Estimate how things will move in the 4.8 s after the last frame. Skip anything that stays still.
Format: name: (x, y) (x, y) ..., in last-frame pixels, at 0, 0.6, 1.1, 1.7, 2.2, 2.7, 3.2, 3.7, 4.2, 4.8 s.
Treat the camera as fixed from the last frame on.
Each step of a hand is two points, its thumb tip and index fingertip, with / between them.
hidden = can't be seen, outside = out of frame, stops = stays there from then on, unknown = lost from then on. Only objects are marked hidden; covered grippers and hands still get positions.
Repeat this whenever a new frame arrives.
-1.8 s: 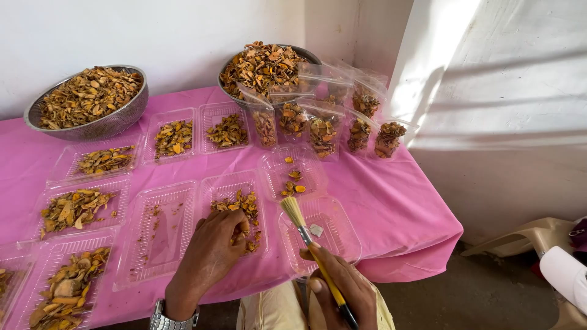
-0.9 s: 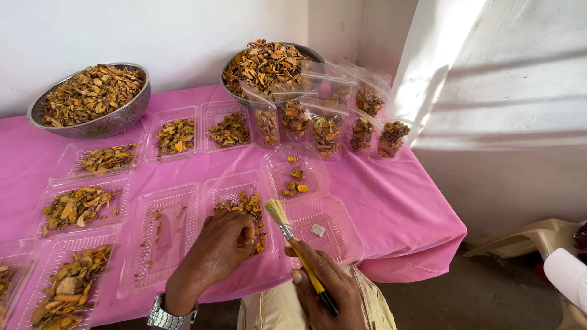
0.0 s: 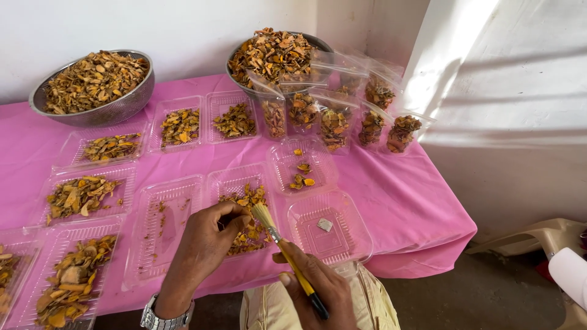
yellow-handled paintbrush: (289, 258) (277, 255) (368, 246) (337, 260) (280, 254) (284, 243) (279, 252) (291, 250) (367, 248) (348, 260)
dried turmeric slice: (249, 215) (236, 214) (300, 163) hidden hidden hidden hidden hidden hidden hidden
dried turmeric slice: hidden hidden hidden hidden (238, 214) (225, 213) (237, 216) (231, 225) (287, 166) hidden
left hand: (250, 219)/(252, 219) (237, 215)/(242, 210) (296, 164)/(301, 169) (212, 230)/(225, 223) (237, 214)/(238, 208) (224, 221)/(225, 212) (236, 222)/(238, 217) (230, 228)/(229, 220) (286, 166)/(290, 156) (238, 213)/(240, 216)
right hand: (283, 276)/(283, 241) (278, 267)/(274, 240) (374, 257)/(371, 231) (338, 272)/(335, 242) (275, 271)/(277, 240) (284, 257)/(280, 228) (280, 265)/(272, 239) (299, 260)/(287, 237) (379, 257)/(368, 231) (353, 267)/(343, 242)

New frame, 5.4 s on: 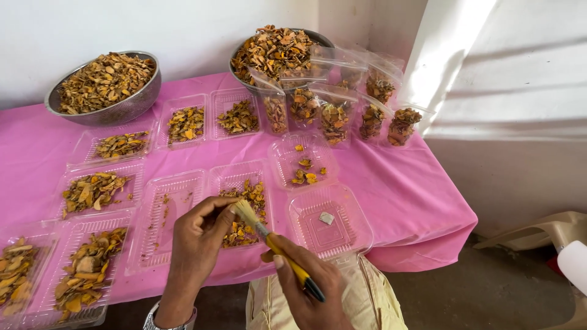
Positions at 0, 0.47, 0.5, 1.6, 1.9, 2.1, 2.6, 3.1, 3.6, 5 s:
yellow-handled paintbrush: (276, 248) (282, 251) (284, 246) (350, 239) (301, 236) (273, 239) (298, 240) (301, 235) (372, 231) (276, 248)
dried turmeric slice: (233, 207) (237, 218) (240, 219) hidden hidden hidden hidden hidden hidden hidden
dried turmeric slice: hidden hidden hidden hidden (232, 196) (232, 202) (246, 208) (254, 207) (290, 163) hidden
left hand: (235, 213)/(238, 200) (242, 228)/(243, 207) (242, 228)/(242, 207) (239, 206)/(238, 196) (229, 203)/(232, 193) (232, 210)/(239, 195) (245, 215)/(243, 206) (251, 209)/(252, 201) (291, 165)/(294, 155) (238, 214)/(239, 196)
right hand: (276, 260)/(273, 234) (285, 260)/(282, 236) (284, 258)/(282, 234) (353, 249)/(348, 225) (301, 250)/(298, 223) (274, 253)/(267, 226) (300, 249)/(295, 225) (297, 247)/(297, 224) (375, 239)/(372, 217) (276, 256)/(272, 236)

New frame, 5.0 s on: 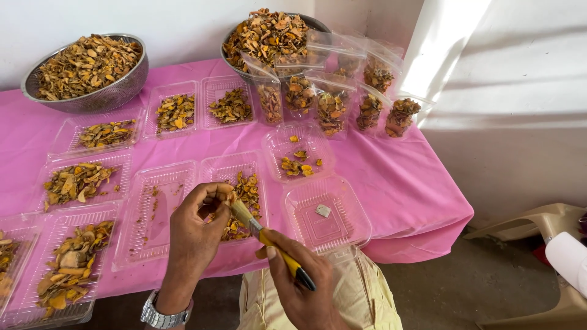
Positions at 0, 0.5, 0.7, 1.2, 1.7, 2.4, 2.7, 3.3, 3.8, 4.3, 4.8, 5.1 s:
yellow-handled paintbrush: (270, 244) (268, 240) (272, 239) (284, 240) (272, 241) (275, 242) (270, 244) (314, 227) (381, 220) (365, 223) (343, 227) (338, 230)
dried turmeric slice: (230, 198) (230, 204) (231, 201) (232, 205) (224, 213) (228, 211) (227, 209) (242, 187) hidden hidden hidden hidden
left hand: (229, 207)/(231, 189) (231, 212)/(233, 192) (229, 207)/(231, 196) (230, 214)/(229, 204) (222, 220)/(219, 214) (225, 219)/(227, 205) (225, 215)/(226, 205) (241, 195)/(245, 195) (253, 157)/(259, 150) (240, 197)/(245, 185) (229, 198)/(233, 193) (239, 203)/(239, 197)
right hand: (270, 252)/(266, 231) (268, 250)/(263, 226) (272, 251)/(268, 227) (285, 252)/(280, 225) (270, 251)/(267, 227) (274, 254)/(269, 229) (271, 256)/(266, 231) (316, 239)/(312, 215) (388, 229)/(382, 204) (371, 232)/(362, 209) (347, 237)/(340, 213) (343, 238)/(334, 215)

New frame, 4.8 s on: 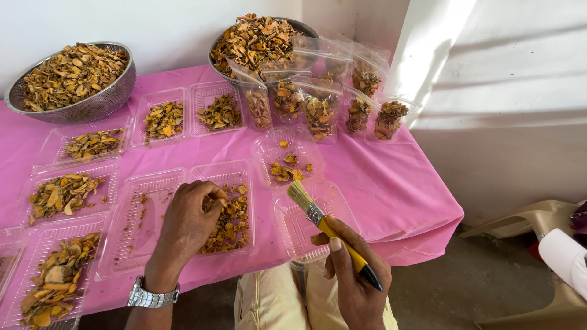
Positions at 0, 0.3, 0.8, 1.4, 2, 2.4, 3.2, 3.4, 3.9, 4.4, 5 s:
yellow-handled paintbrush: (332, 234) (327, 237) (277, 248) (289, 251) (347, 233) (327, 240) (279, 256) (287, 252) (343, 240) (350, 237) (326, 243)
dried turmeric slice: hidden hidden hidden hidden hidden hidden (232, 211) (232, 217) (268, 169) hidden hidden
left hand: (220, 205)/(224, 200) (230, 210)/(230, 204) (232, 211)/(237, 209) (242, 212)/(248, 210) (245, 185)/(246, 193) (224, 218)/(227, 208) (228, 211)/(233, 214) (227, 216)/(230, 214) (268, 170)/(269, 174) (235, 217)/(235, 217) (228, 225)/(227, 223)
right hand: (337, 243)/(330, 219) (332, 245)/(323, 221) (277, 263)/(273, 233) (295, 265)/(285, 240) (353, 242)/(346, 219) (335, 251)/(327, 228) (284, 266)/(273, 245) (288, 260)/(281, 238) (347, 250)/(341, 227) (355, 245)/(348, 223) (330, 253)/(324, 229)

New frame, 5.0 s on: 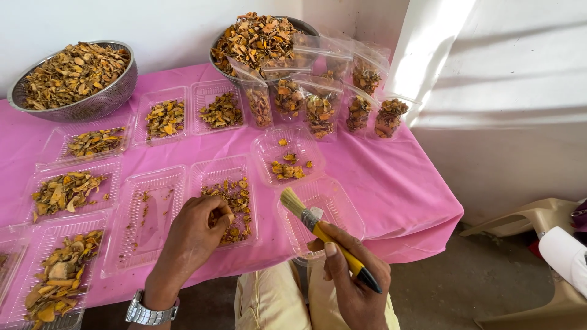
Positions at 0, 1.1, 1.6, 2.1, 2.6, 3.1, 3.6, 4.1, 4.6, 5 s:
yellow-handled paintbrush: (327, 238) (278, 246) (322, 232) (346, 230) (332, 234) (336, 231) (335, 233) (330, 232) (322, 244) (274, 264)
dried turmeric slice: hidden (230, 213) (263, 185) hidden hidden hidden hidden hidden hidden hidden
left hand: (230, 222)/(229, 220) (226, 217)/(228, 210) (263, 184)/(258, 189) (267, 164)/(265, 169) (200, 240)/(206, 215) (209, 223)/(225, 205) (223, 218)/(229, 206) (228, 223)/(227, 218) (229, 216)/(229, 212) (221, 214)/(227, 209)
right hand: (331, 249)/(325, 225) (279, 260)/(275, 233) (326, 246)/(321, 220) (350, 241)/(346, 218) (335, 244)/(330, 222) (338, 240)/(334, 220) (340, 241)/(333, 221) (334, 240)/(327, 219) (324, 257)/(319, 231) (274, 276)/(268, 254)

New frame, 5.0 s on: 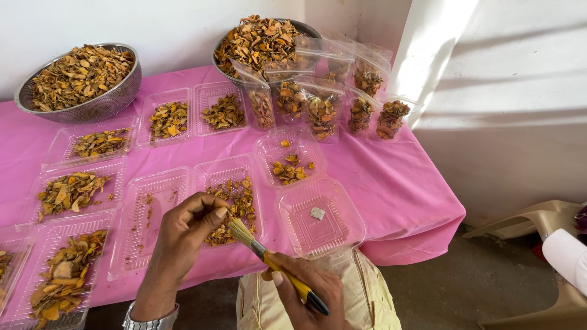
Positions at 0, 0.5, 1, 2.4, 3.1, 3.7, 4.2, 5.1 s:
yellow-handled paintbrush: (275, 264) (308, 244) (348, 231) (325, 236) (269, 251) (338, 238) (352, 236) (340, 239)
dried turmeric slice: (227, 212) (246, 196) (282, 162) hidden hidden hidden hidden hidden
dried turmeric slice: hidden hidden hidden (216, 210) (224, 204) (273, 169) hidden hidden
left hand: (223, 214)/(229, 209) (245, 199)/(248, 199) (283, 162)/(282, 159) (217, 212)/(216, 215) (227, 213)/(238, 216) (265, 171)/(256, 186) (226, 208)/(226, 209) (226, 214)/(223, 213)
right hand: (276, 276)/(270, 254) (308, 260)/(305, 235) (351, 242)/(349, 219) (329, 247)/(323, 223) (269, 262)/(263, 242) (344, 246)/(339, 225) (358, 244)/(352, 223) (345, 247)/(337, 227)

